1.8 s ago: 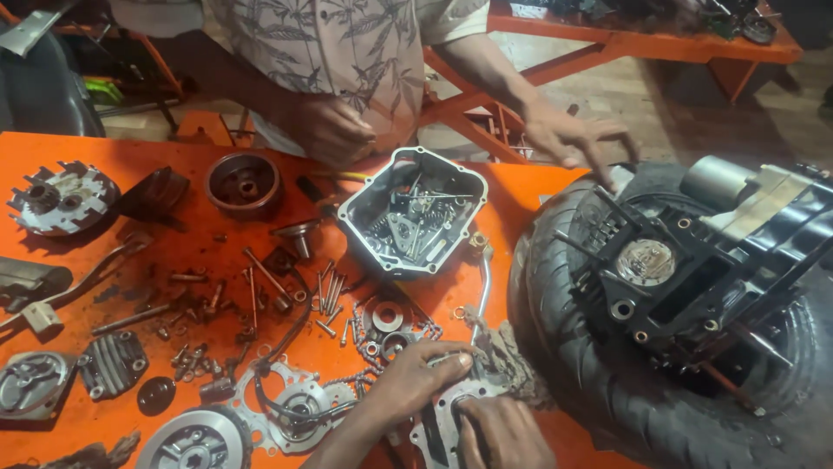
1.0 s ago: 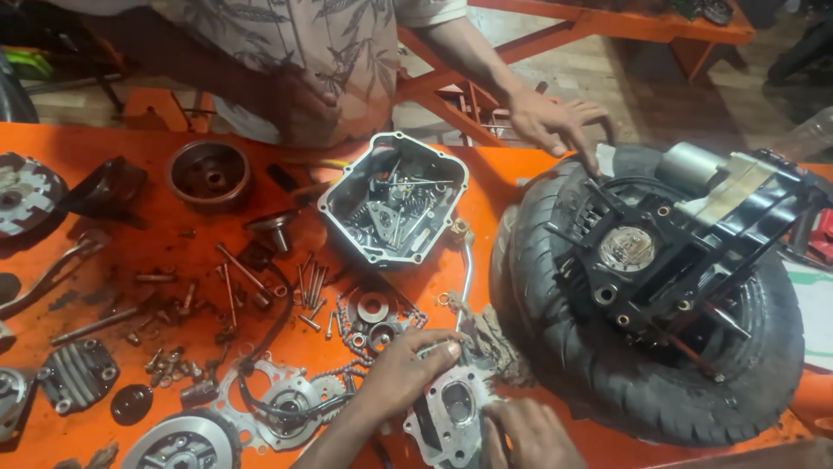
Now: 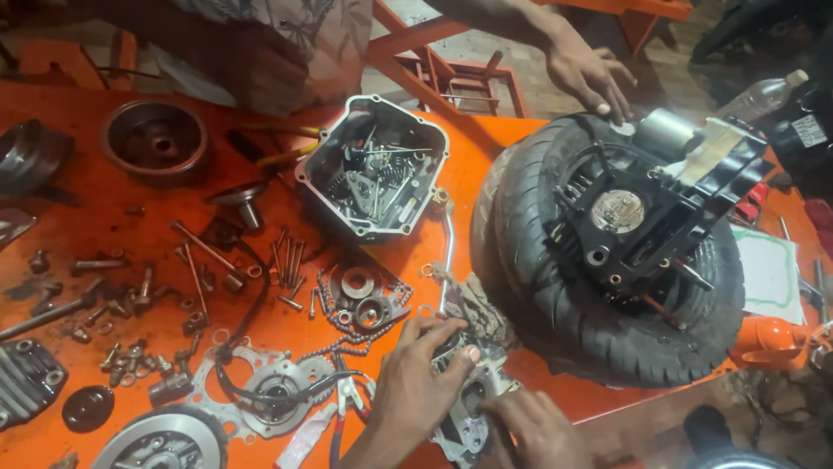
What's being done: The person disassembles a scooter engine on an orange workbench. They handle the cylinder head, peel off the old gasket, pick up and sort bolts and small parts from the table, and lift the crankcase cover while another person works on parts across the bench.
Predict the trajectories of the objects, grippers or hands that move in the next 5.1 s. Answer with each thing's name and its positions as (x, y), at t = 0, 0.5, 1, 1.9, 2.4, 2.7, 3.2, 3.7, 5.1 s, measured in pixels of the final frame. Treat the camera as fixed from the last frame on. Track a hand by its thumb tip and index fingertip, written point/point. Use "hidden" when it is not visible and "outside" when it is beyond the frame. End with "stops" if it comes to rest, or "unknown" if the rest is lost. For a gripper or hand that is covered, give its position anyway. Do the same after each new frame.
finned metal cylinder head: (463, 401) (467, 400) (468, 402) (466, 405) (464, 399) (458, 385) (447, 393) (433, 399) (467, 367)
thin metal scraper blade: (495, 427) (474, 417) (474, 419) (467, 425) (479, 421) (477, 397) (498, 448) (466, 441) (501, 364)
left hand: (471, 353)/(460, 323) (475, 353)/(458, 320) (476, 367)/(458, 322) (470, 373)/(449, 325) (472, 371)/(452, 324) (461, 357)/(443, 317) (418, 371)/(396, 346) (459, 373)/(437, 347) (490, 329)/(469, 304)
right hand: (493, 426)/(487, 407) (485, 420)/(488, 404) (483, 420)/(487, 406) (482, 431)/(486, 414) (489, 424)/(493, 412) (482, 409)/(486, 395) (503, 426)/(499, 417) (481, 433)/(469, 424) (506, 377)/(509, 353)

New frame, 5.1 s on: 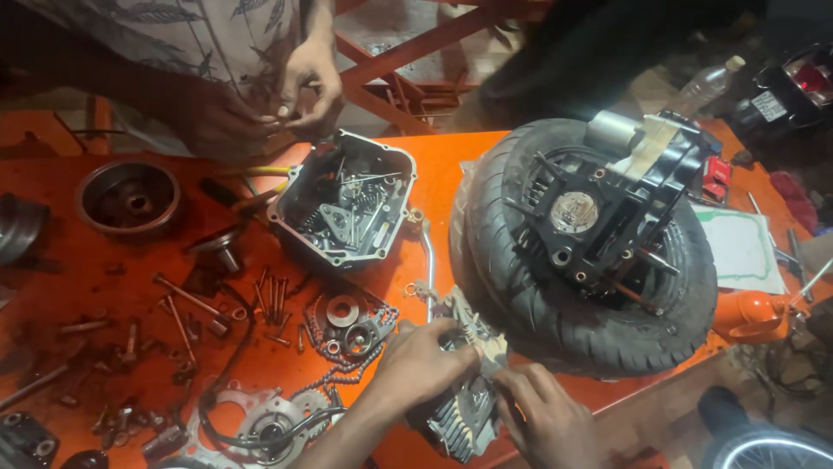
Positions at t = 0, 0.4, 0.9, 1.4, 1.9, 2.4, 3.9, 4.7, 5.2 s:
left hand: (475, 353)/(453, 327) (474, 354)/(459, 328) (471, 356)/(456, 330) (472, 357)/(454, 331) (473, 361)/(457, 334) (472, 362)/(458, 333) (477, 375)/(466, 341) stops
right hand: (499, 397)/(498, 373) (496, 404)/(497, 388) (494, 408)/(492, 391) (498, 402)/(499, 384) (500, 410)/(497, 386) (497, 412)/(496, 389) (490, 425)/(492, 407) (490, 433)/(493, 414) (493, 421)/(493, 401)

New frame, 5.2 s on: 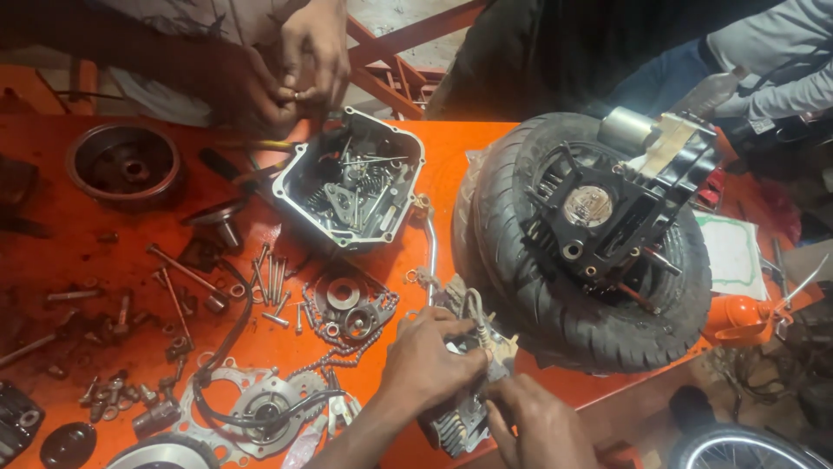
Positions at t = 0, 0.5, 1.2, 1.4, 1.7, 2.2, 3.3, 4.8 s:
thin metal scraper blade: (495, 375) (493, 375) (486, 367) (486, 370) (471, 375) (484, 382) (479, 402) (460, 397)
left hand: (483, 354)/(467, 326) (485, 354)/(469, 326) (466, 358)/(442, 325) (467, 357)/(445, 321) (460, 358)/(439, 326) (468, 371)/(448, 333) (477, 384)/(464, 335) (456, 359)/(442, 336)
right hand: (491, 407)/(492, 388) (490, 408)/(490, 387) (480, 404)/(483, 377) (481, 406)/(483, 380) (477, 404)/(475, 385) (480, 426)/(473, 399) (480, 425)/(480, 418) (467, 425)/(472, 413)

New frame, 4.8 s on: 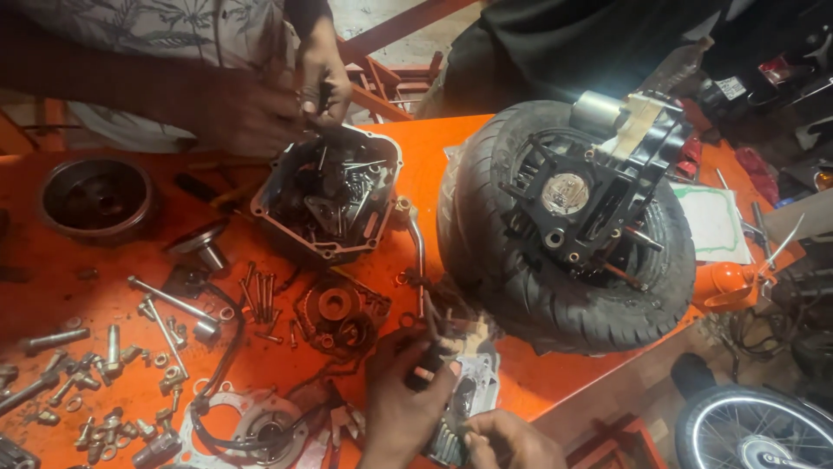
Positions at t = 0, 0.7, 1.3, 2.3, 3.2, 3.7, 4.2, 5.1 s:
finned metal cylinder head: (458, 391) (450, 395) (465, 407) (470, 412) (471, 400) (474, 397) (471, 394) (463, 391)
thin metal scraper blade: (463, 404) (455, 405) (473, 421) (499, 400) (502, 386) (502, 379) (497, 380) (503, 387)
left hand: (457, 368)/(441, 345) (443, 376)/(417, 348) (468, 389)/(439, 343) (488, 382)/(467, 339) (490, 372)/(471, 332) (489, 367)/(470, 330) (491, 365)/(472, 331) (465, 361)/(444, 331)
right hand: (473, 432)/(477, 419) (471, 428)/(474, 421) (487, 442)/(488, 420) (504, 440)/(498, 413) (504, 426)/(497, 397) (502, 417)/(497, 394) (503, 413)/(490, 382) (501, 394)/(504, 379)

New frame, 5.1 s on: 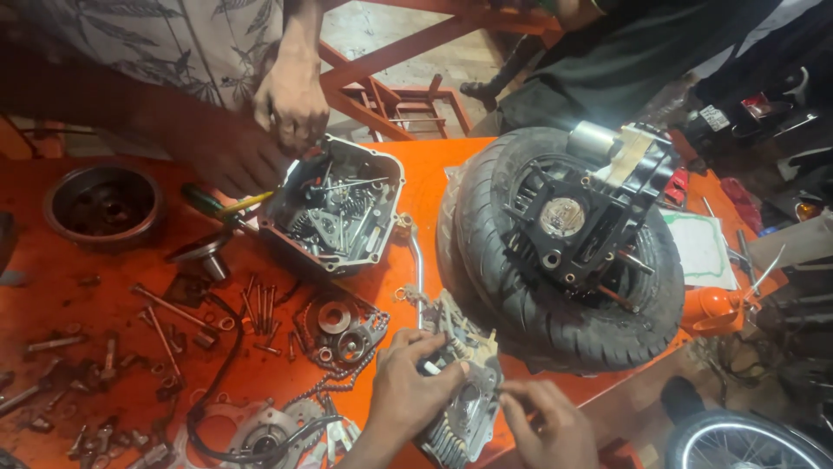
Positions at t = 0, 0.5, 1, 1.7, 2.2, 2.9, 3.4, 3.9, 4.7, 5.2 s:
finned metal cylinder head: (459, 397) (437, 406) (429, 406) (440, 403) (434, 395) (426, 387) (441, 370) (438, 375) (441, 372) (446, 369)
thin metal scraper blade: (500, 393) (471, 398) (422, 405) (476, 390) (470, 384) (464, 379) (466, 371) (460, 374) (461, 369) (463, 368)
left hand: (461, 367)/(440, 339) (413, 377)/(397, 348) (388, 384)/(394, 365) (410, 353)/(411, 349) (433, 324)/(427, 337) (447, 322)/(435, 333) (455, 315)/(442, 336) (457, 319)/(444, 329) (460, 317)/(448, 330) (463, 316)/(451, 333)
right hand: (498, 400)/(501, 385) (475, 381)/(480, 369) (436, 402)/(438, 387) (482, 399)/(478, 382) (476, 392)/(473, 372) (476, 387)/(472, 368) (475, 375)/(473, 362) stops

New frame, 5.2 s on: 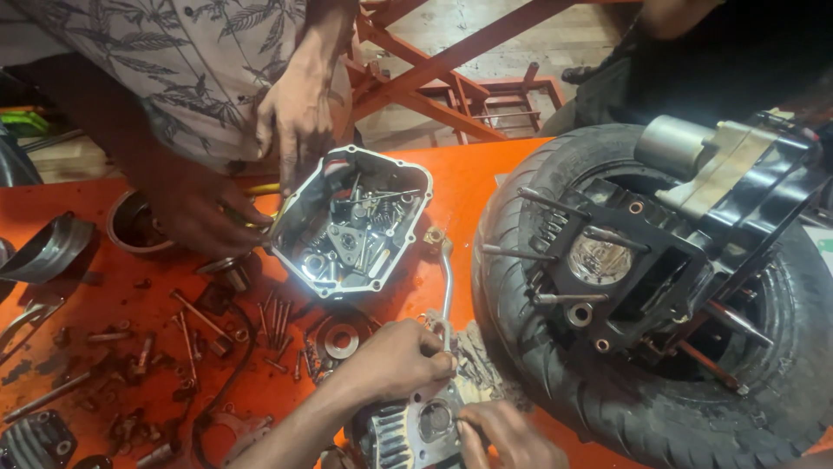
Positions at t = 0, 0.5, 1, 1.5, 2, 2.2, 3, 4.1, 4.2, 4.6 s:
finned metal cylinder head: (416, 426) (415, 429) (415, 431) (432, 434) (446, 438) (446, 442) (446, 441) (440, 440) (438, 439) (431, 441)
thin metal scraper blade: (453, 422) (454, 429) (453, 433) (468, 437) (488, 454) (485, 457) (489, 450) (478, 441) (475, 443) (467, 447)
left hand: (448, 366)/(435, 382) (446, 367)/(434, 384) (445, 368)/(433, 390) (457, 373)/(442, 389) (470, 384)/(450, 384) (474, 384)/(449, 388) (469, 383)/(447, 383) (469, 380)/(446, 385) stops
right hand: (465, 429)/(467, 417) (465, 432)/(466, 419) (466, 438)/(465, 425) (477, 449)/(478, 425) (496, 451)/(501, 440) (493, 456)/(496, 440) (494, 458)/(493, 437) (490, 447)/(491, 432) (484, 448)/(488, 434) (483, 455)/(484, 440)

